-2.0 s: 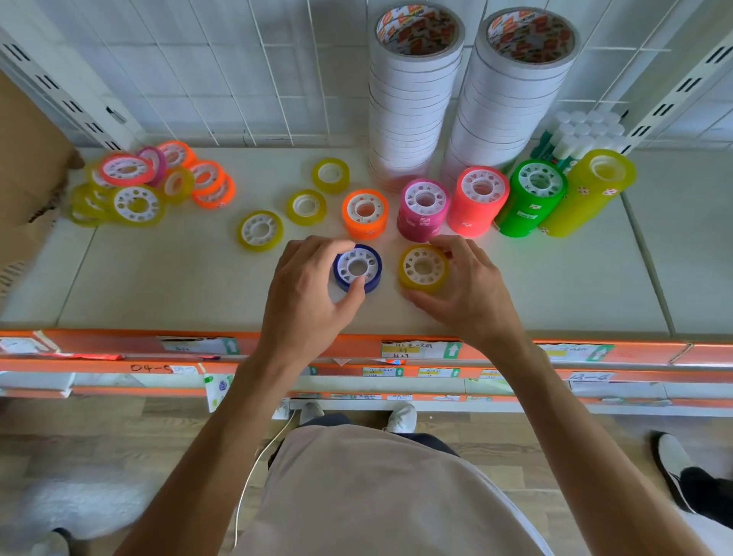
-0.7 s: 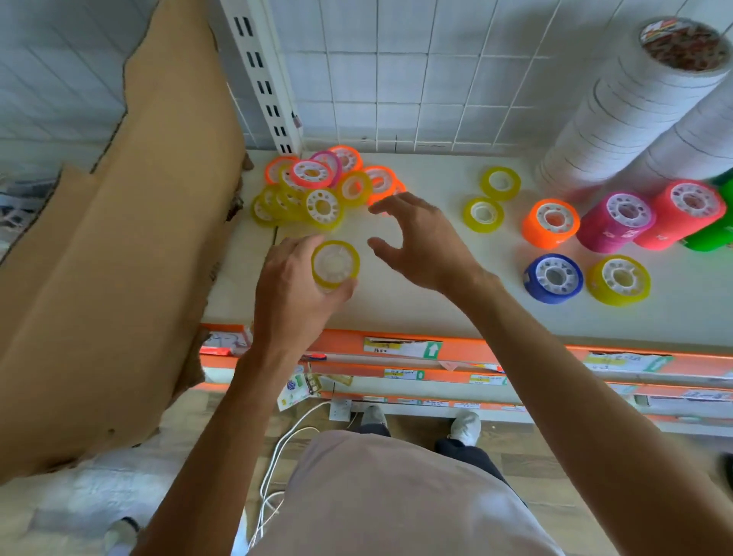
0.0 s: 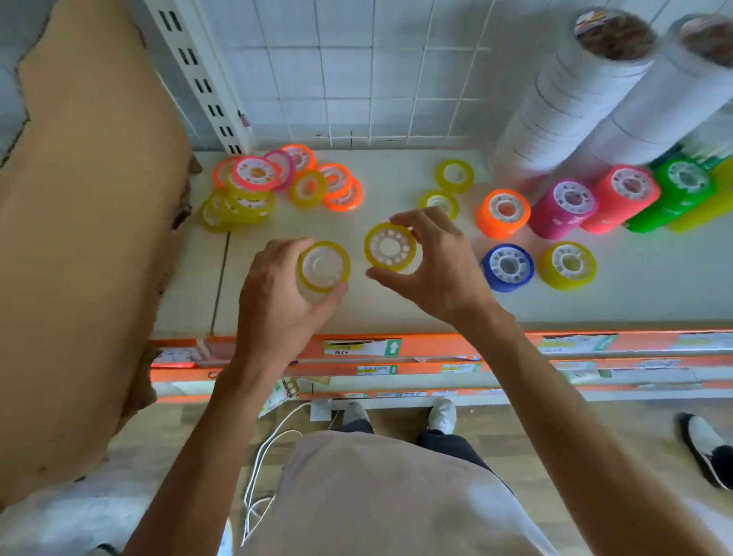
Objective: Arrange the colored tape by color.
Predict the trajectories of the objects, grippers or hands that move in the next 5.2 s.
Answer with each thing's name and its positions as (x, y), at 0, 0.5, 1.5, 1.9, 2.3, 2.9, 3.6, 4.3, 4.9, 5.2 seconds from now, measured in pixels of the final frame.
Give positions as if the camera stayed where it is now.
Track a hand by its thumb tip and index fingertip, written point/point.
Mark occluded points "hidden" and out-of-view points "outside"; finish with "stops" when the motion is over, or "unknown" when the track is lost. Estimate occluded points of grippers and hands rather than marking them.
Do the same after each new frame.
yellow tape roll with white spoked core: (324, 266) (534, 263) (548, 277) (558, 282) (562, 288) (597, 259) (592, 261) (590, 263) (586, 261) (582, 257)
yellow tape roll with white spoked core: (391, 246) (595, 263) (579, 263) (575, 263) (575, 265) hidden hidden hidden hidden hidden
left hand: (343, 284)/(313, 246) (536, 284)/(523, 243) (561, 297)/(534, 261) (569, 302)/(546, 265) (576, 307)/(549, 269) (609, 277)/(586, 240) (607, 282)/(586, 240) (600, 285)/(587, 237) (596, 282)/(589, 234) (593, 283)/(580, 228)
right hand: (370, 275)/(393, 225) (571, 286)/(608, 240) (562, 282)/(586, 236) (568, 295)/(579, 238) (567, 295)/(576, 241) (585, 306)/(602, 257) (587, 296)/(600, 258) stops

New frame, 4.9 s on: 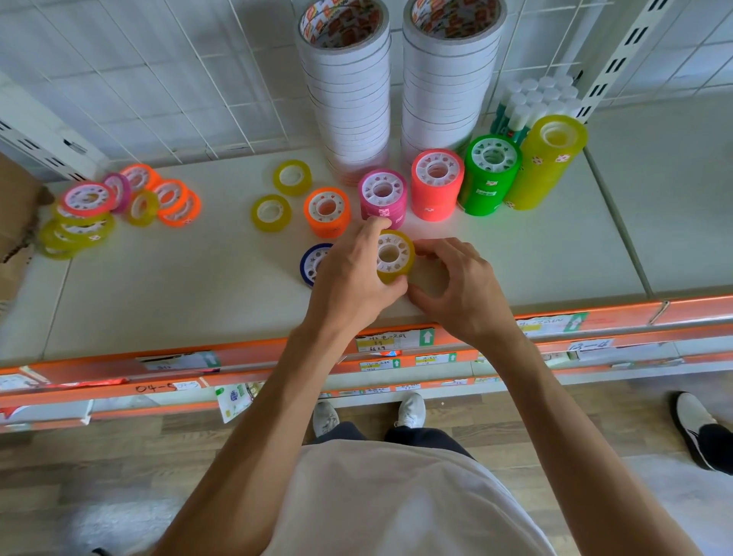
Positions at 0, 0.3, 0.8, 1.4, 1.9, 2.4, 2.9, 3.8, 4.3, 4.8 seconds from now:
small yellow tape roll: (270, 212) (270, 212) (270, 212) (224, 246) (307, 213) (492, 179) (515, 174) (580, 114) (574, 120) (567, 121)
small yellow tape roll: (292, 177) (292, 177) (292, 177) (271, 185) (385, 201) (572, 126) (563, 129) hidden hidden hidden
left hand: (403, 275)/(388, 226) (401, 275)/(380, 221) (278, 250)/(260, 218) (237, 254)/(220, 238) (333, 237)/(305, 177) (527, 200)/(486, 147) (545, 192)/(505, 143) (609, 133)/(577, 86) (608, 139)/(572, 92) (596, 146)/(568, 91)
right hand: (406, 285)/(414, 251) (408, 289)/(416, 251) (332, 238)/(334, 208) (290, 184)/(277, 165) (360, 216)/(375, 175) (547, 153)/(581, 87) (541, 159)/(566, 87) (583, 224)/(607, 142) (604, 235)/(620, 164) (589, 239)/(601, 171)

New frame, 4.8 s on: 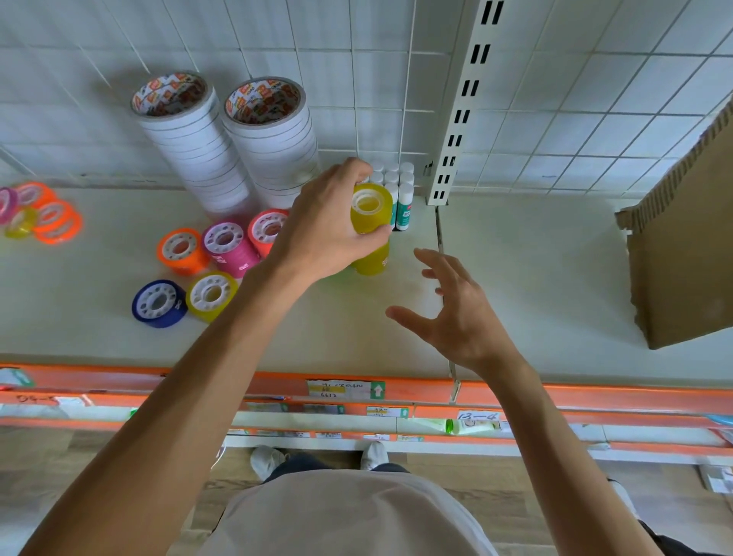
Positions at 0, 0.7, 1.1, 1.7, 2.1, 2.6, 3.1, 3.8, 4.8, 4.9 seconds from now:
yellow tape roll with white spoked core: hidden hidden hidden hidden (22, 281) (5, 286) outside (146, 282) (159, 280) (162, 279)
yellow tape roll with white spoked core: hidden hidden hidden hidden outside (5, 284) outside (201, 296) (205, 291) (205, 291)
yellow tape roll with white spoked core: hidden hidden hidden hidden (34, 271) (51, 279) (69, 288) stops
coral pink tape roll: outside outside outside outside (29, 249) (64, 263) stops
left hand: (387, 229)/(369, 179) (193, 320)/(189, 268) outside/(6, 288) outside outside outside outside (110, 307)/(117, 257) (135, 300)/(136, 259) (138, 299)/(138, 258)
right hand: (389, 311)/(416, 250) (229, 323)/(229, 259) (35, 325)/(40, 264) outside outside/(10, 262) (12, 306)/outside outside (178, 314)/(220, 270) (181, 310)/(226, 259) (179, 313)/(225, 260)

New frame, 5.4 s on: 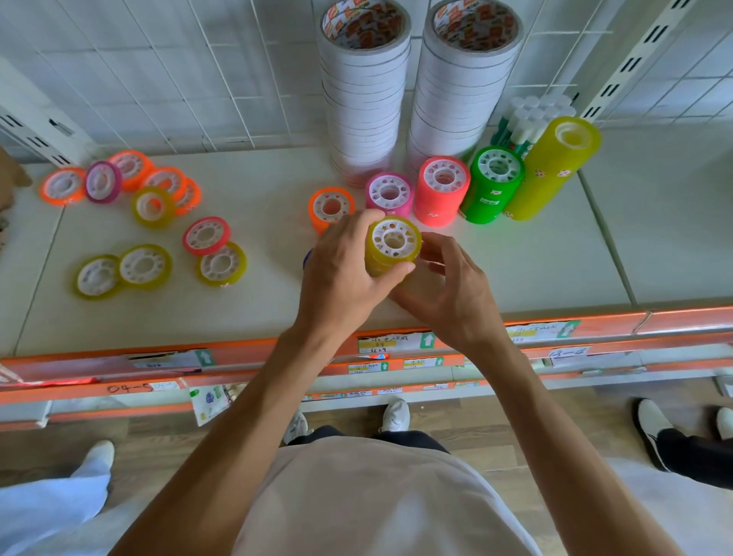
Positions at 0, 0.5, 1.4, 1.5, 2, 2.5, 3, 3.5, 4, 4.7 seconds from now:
yellow tape roll with white spoked core: (97, 276) (97, 276) (97, 276) (97, 276) (97, 276) (93, 252) (291, 245) (311, 252) (321, 250) (398, 236)
yellow tape roll with white spoked core: (144, 265) (144, 265) (144, 265) (144, 265) (144, 265) (171, 254) (388, 246) (391, 240) (392, 241) hidden
left hand: (410, 263)/(383, 223) (408, 268)/(381, 225) (283, 292)/(272, 244) (241, 303)/(227, 258) (111, 298)/(93, 254) (111, 268)/(83, 233) (303, 272)/(285, 217) (329, 277)/(307, 223) (338, 276)/(317, 220) (413, 258)/(392, 210)
right hand: (388, 283)/(420, 235) (392, 283)/(419, 241) (301, 292)/(311, 221) (259, 299)/(263, 231) (141, 283)/(126, 242) (163, 288)/(163, 226) (362, 268)/(393, 215) (367, 258)/(402, 205) (367, 260)/(404, 210) (396, 280)/(446, 225)

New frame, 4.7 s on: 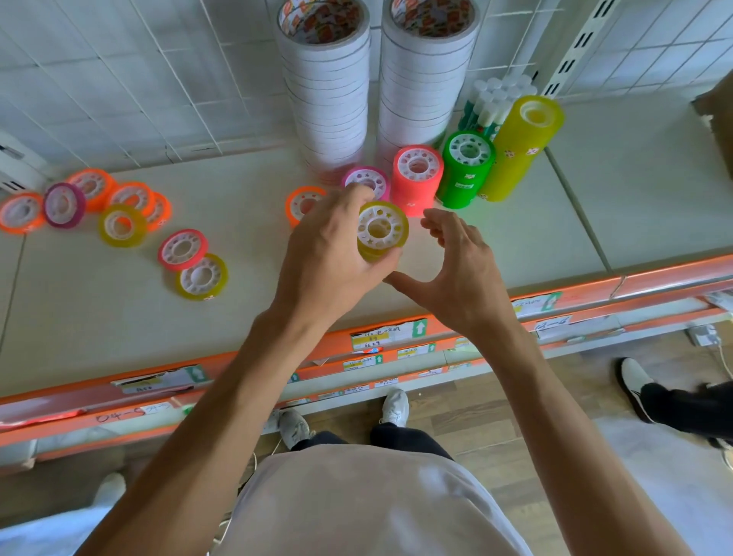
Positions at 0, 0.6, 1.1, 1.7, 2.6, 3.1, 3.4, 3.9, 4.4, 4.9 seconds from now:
magenta tape roll: (63, 204) (63, 204) (63, 204) (63, 204) (63, 204) (63, 204) (70, 212) (96, 279) (62, 284) (217, 257)
orange tape roll: (90, 187) (90, 187) (90, 187) (90, 187) (90, 187) (90, 187) (90, 187) (87, 204) (110, 228) (295, 254)
orange tape roll: (22, 212) (22, 212) (22, 212) (22, 212) (22, 212) (22, 212) (14, 212) (29, 255) (41, 266) (41, 266)
left hand: (397, 248)/(371, 203) (399, 244)/(370, 201) (397, 266)/(367, 195) (394, 260)/(363, 217) (264, 280)/(242, 237) (54, 247)/(26, 209) (78, 238)/(65, 203) (107, 300)/(75, 273) (87, 311)/(45, 265) (234, 294)/(216, 230)
right hand: (382, 273)/(425, 213) (400, 275)/(435, 207) (403, 280)/(436, 213) (392, 252)/(396, 226) (275, 286)/(276, 232) (125, 294)/(131, 243) (102, 274)/(106, 225) (76, 214)/(61, 190) (91, 268)/(92, 207) (265, 281)/(287, 223)

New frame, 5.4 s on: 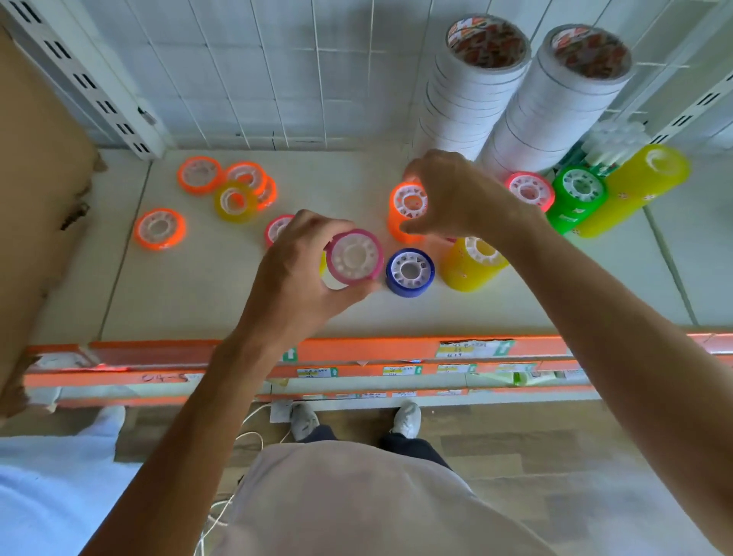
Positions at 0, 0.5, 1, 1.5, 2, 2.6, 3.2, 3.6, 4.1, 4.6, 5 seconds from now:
coral pink tape roll: (279, 230) (279, 230) (279, 230) (279, 230) (279, 230) (279, 230) (279, 230) (279, 230) (279, 230) (279, 230) (310, 228)
magenta tape roll: (355, 256) (362, 262) (360, 271) (366, 266) (425, 214) (471, 193) (484, 198) (483, 199) (469, 204) stops
left hand: (381, 282)/(355, 232) (387, 289)/(357, 235) (385, 299)/(357, 244) (388, 295)/(364, 237) (434, 251)/(423, 190) (460, 222)/(464, 168) (476, 223)/(477, 174) (473, 225)/(473, 174) (373, 252)/(379, 209) (232, 275)/(220, 242) (238, 236)/(224, 202)
right hand: (404, 225)/(411, 183) (406, 238)/(397, 187) (431, 238)/(383, 201) (431, 243)/(387, 197) (521, 216)/(507, 158) (554, 267)/(550, 223) (547, 283)/(544, 236) (549, 275)/(546, 236) (454, 241)/(443, 204) (273, 250)/(290, 209) (281, 240)/(309, 203)

